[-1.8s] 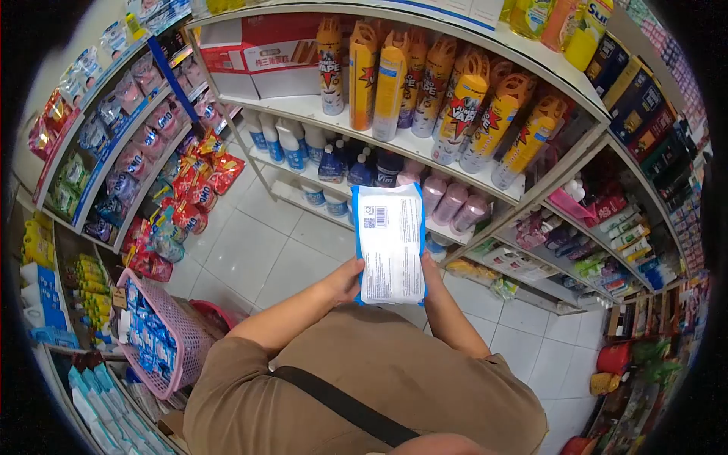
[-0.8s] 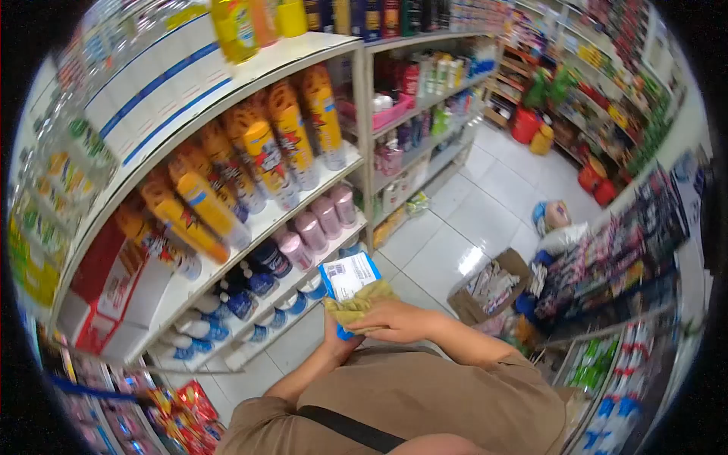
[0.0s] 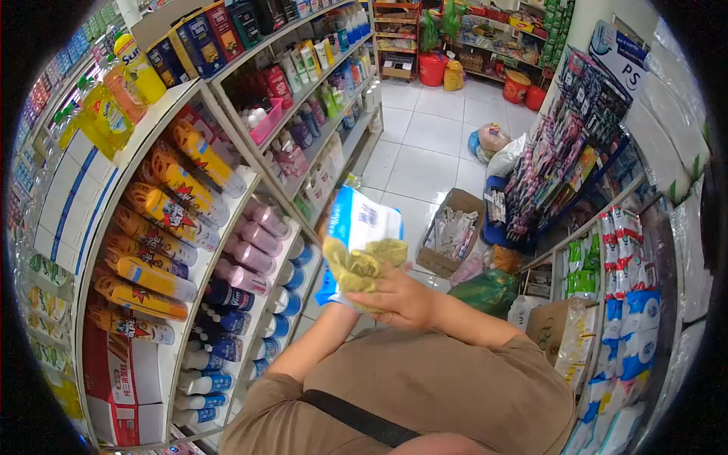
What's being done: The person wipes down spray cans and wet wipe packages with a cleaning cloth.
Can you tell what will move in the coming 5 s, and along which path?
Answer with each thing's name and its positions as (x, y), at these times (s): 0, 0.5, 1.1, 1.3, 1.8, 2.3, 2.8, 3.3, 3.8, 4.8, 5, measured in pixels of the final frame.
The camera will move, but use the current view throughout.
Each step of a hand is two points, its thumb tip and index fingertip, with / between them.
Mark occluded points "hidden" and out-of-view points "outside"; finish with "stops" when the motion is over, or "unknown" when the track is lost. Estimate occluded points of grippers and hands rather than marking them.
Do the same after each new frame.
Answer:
blue and white wet wipe pack: hidden hidden hidden hidden (455, 202) (448, 218) (463, 201) (465, 162) (482, 160) (576, 277) (622, 321)
yellow cleaning cloth: (364, 265) (457, 230) (495, 193) (493, 189) (484, 177) (464, 170) (490, 196) (494, 174) (482, 201) (458, 246) (424, 263)
right hand: (373, 316)/(348, 294) (465, 250)/(449, 243) (502, 202)/(499, 194) (510, 201)/(502, 202) (469, 194)/(475, 179) (454, 181)/(457, 170) (479, 205)/(487, 204) (475, 186)/(493, 175) (457, 180)/(505, 164) (576, 298)/(572, 291) (622, 341)/(619, 338)

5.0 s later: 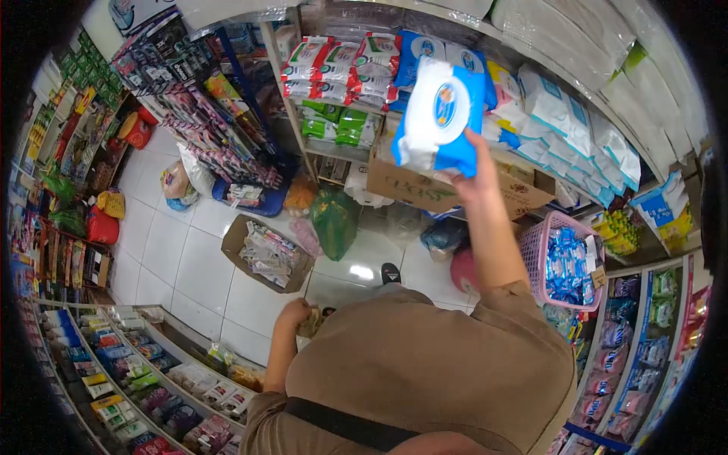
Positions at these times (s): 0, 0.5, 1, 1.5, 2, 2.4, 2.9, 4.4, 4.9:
blue and white wet wipe pack: (439, 116) (457, 49) (429, 47) stops
yellow cleaning cloth: (309, 322) (316, 319) (323, 316) (340, 263) (364, 264) (365, 275) (366, 294) (272, 411) (274, 433)
white Mool wet wipe pack: (547, 102) (547, 102) (547, 102) (540, 101) (539, 116) (418, 252) (304, 293) (293, 411) (270, 415)
left hand: (315, 307)/(307, 309) (344, 313)/(347, 317) (319, 299)/(322, 305) (326, 246)/(330, 247) (341, 237)/(354, 239) (368, 226)/(402, 214) (300, 300)/(288, 274) (283, 416)/(280, 398) (285, 421)/(274, 399)
right hand: (471, 128)/(456, 121) (477, 36)/(464, 40) (451, 40)/(458, 48) (531, 92)/(547, 81) (551, 129)/(558, 106) (469, 244)/(437, 236) (369, 234)/(346, 201) (285, 408)/(267, 404) (308, 437)/(278, 436)

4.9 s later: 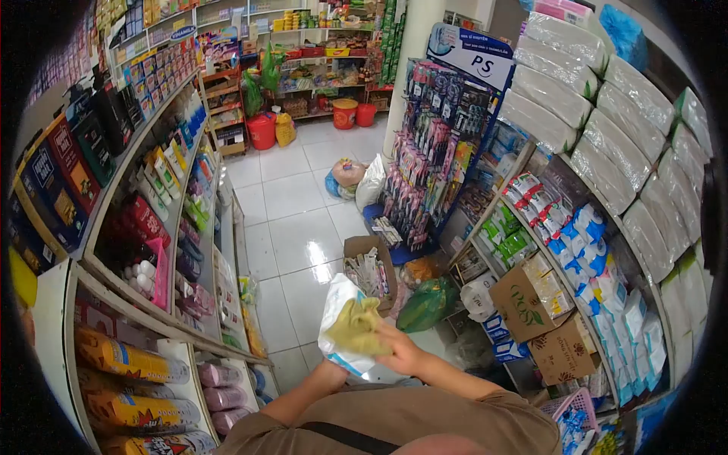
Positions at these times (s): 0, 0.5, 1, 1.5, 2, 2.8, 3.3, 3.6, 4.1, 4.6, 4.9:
yellow cleaning cloth: (357, 326) (362, 320) (346, 313) (385, 287) (355, 334) (334, 327) (334, 328) (330, 282) (364, 275) (442, 264) (463, 306)
white Mool wet wipe pack: (346, 324) (367, 334) (363, 344) (367, 314) (317, 317) (320, 308) (331, 305) (342, 314) (372, 334) (377, 303) (413, 284)
left hand: (358, 336)/(363, 318) (350, 322)/(358, 310) (349, 324)/(347, 315) (332, 312)/(317, 294) (295, 314)/(320, 303) (305, 307)/(335, 296) (313, 305)/(339, 301) (306, 296)/(334, 281) (353, 313)/(376, 315) (343, 287)/(381, 271) (403, 288)/(427, 274)
right hand: (374, 356)/(360, 331) (377, 332)/(357, 315) (356, 328)/(346, 310) (382, 302)/(378, 282) (365, 340)/(361, 326) (337, 347)/(318, 335) (338, 349)/(338, 345) (338, 304)/(328, 290) (374, 276)/(364, 269) (444, 276)/(439, 262) (457, 334)/(460, 314)

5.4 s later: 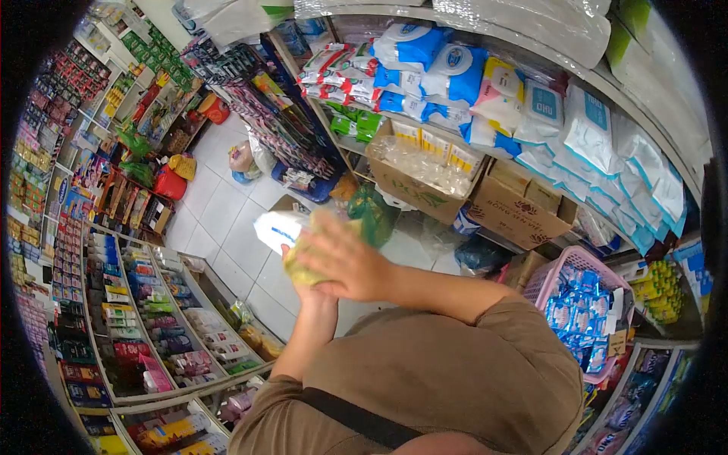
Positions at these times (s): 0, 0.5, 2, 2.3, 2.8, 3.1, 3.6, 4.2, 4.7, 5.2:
yellow cleaning cloth: (313, 256) (394, 197) (381, 219) (375, 217) (364, 215) (350, 214) (340, 219) (348, 219) (354, 227) (405, 232)
white Mool wet wipe pack: (290, 239) (316, 207) (343, 220) (344, 206) (407, 171) (515, 93) (545, 93) stops
white Mool wet wipe pack: (637, 150) (637, 150) (637, 150) (637, 150) (637, 150) (637, 150) (637, 150) (632, 148) (624, 139) (463, 166)
left hand: (282, 249)/(300, 226) (309, 240)/(322, 199) (306, 221)/(340, 200) (308, 211)/(340, 187) (357, 216)/(354, 186) (336, 212)/(337, 189) (329, 220)/(326, 198) (336, 216)/(334, 197) (346, 227)/(343, 206) (351, 229)/(395, 210)
right hand: (320, 286)/(301, 259) (388, 224)/(382, 192) (372, 235)/(364, 207) (376, 270)/(365, 230) (426, 218)/(426, 191) (518, 140)/(518, 98) (571, 122)/(593, 97) (619, 129)/(660, 152) (623, 147)/(649, 152) (499, 227)/(538, 191)

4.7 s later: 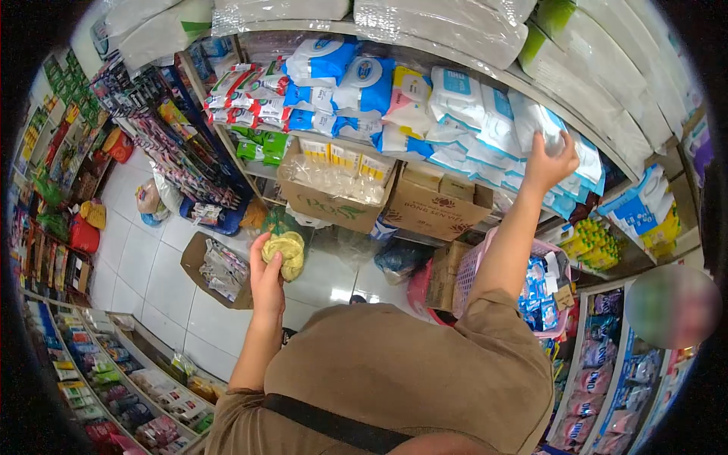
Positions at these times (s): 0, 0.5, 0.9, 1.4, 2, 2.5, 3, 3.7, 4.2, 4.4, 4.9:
yellow cleaning cloth: (284, 253) (341, 248) (313, 224) (312, 223) (251, 253) (263, 255) (266, 213) (243, 276) (250, 253) (292, 217) (253, 268)
white Mool wet wipe pack: (537, 125) (395, 173) (271, 243) (244, 261) (198, 278) (201, 272) (217, 259) (221, 247) (202, 258) (207, 254) (231, 262)
left hand: (277, 254)/(269, 233) (289, 255)/(325, 228) (235, 258)/(269, 228) (237, 256)/(257, 238) (187, 277)/(214, 247) (191, 275)/(210, 239) (209, 263)/(233, 234) (239, 252)/(226, 242) (218, 259)/(209, 247) (210, 262)/(207, 234) (243, 257)/(264, 236)
right hand: (537, 133)/(562, 132) (439, 223)/(468, 184) (341, 236)/(341, 197) (317, 231)/(307, 215) (266, 268)/(244, 246) (271, 259)/(259, 243) (275, 233)/(264, 221) (269, 279)/(240, 274) (271, 262)/(247, 246) (295, 235)/(280, 208) (273, 281)/(245, 267)

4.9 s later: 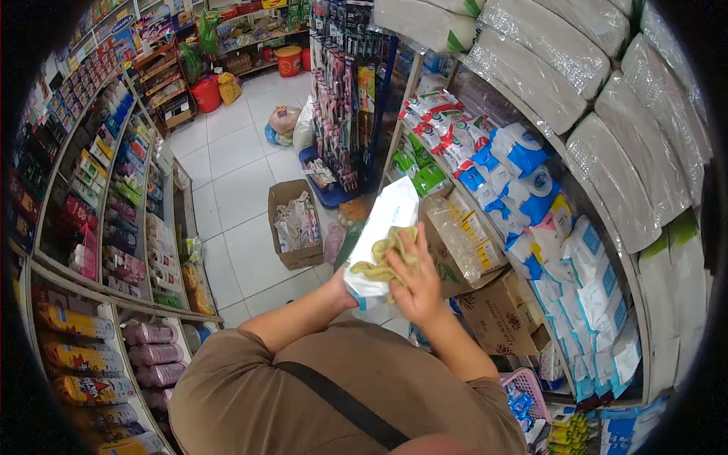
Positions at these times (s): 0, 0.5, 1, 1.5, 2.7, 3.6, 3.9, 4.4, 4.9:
yellow cleaning cloth: (389, 257) (372, 257) (409, 247) (377, 267) (360, 256) (395, 206) (380, 189) (402, 217) (424, 246)
white Mool wet wipe pack: (381, 239) (378, 214) (372, 187) (377, 222) (365, 220) (357, 211) (345, 176) (414, 201) (459, 255)
left hand: (370, 240)/(396, 239) (363, 229)/(361, 204) (345, 197)/(349, 173) (350, 228)/(378, 224) (338, 215)/(364, 216) (333, 200)/(367, 205) (319, 162)/(357, 171) (385, 194)/(403, 193) (428, 207)/(453, 223)
right hand: (392, 278)/(387, 251) (387, 277)/(373, 252) (408, 267)/(410, 236) (386, 287)/(374, 261) (371, 278)/(361, 257) (394, 212)/(391, 206) (379, 199)/(393, 187) (403, 244)/(443, 240) (429, 301)/(471, 293)

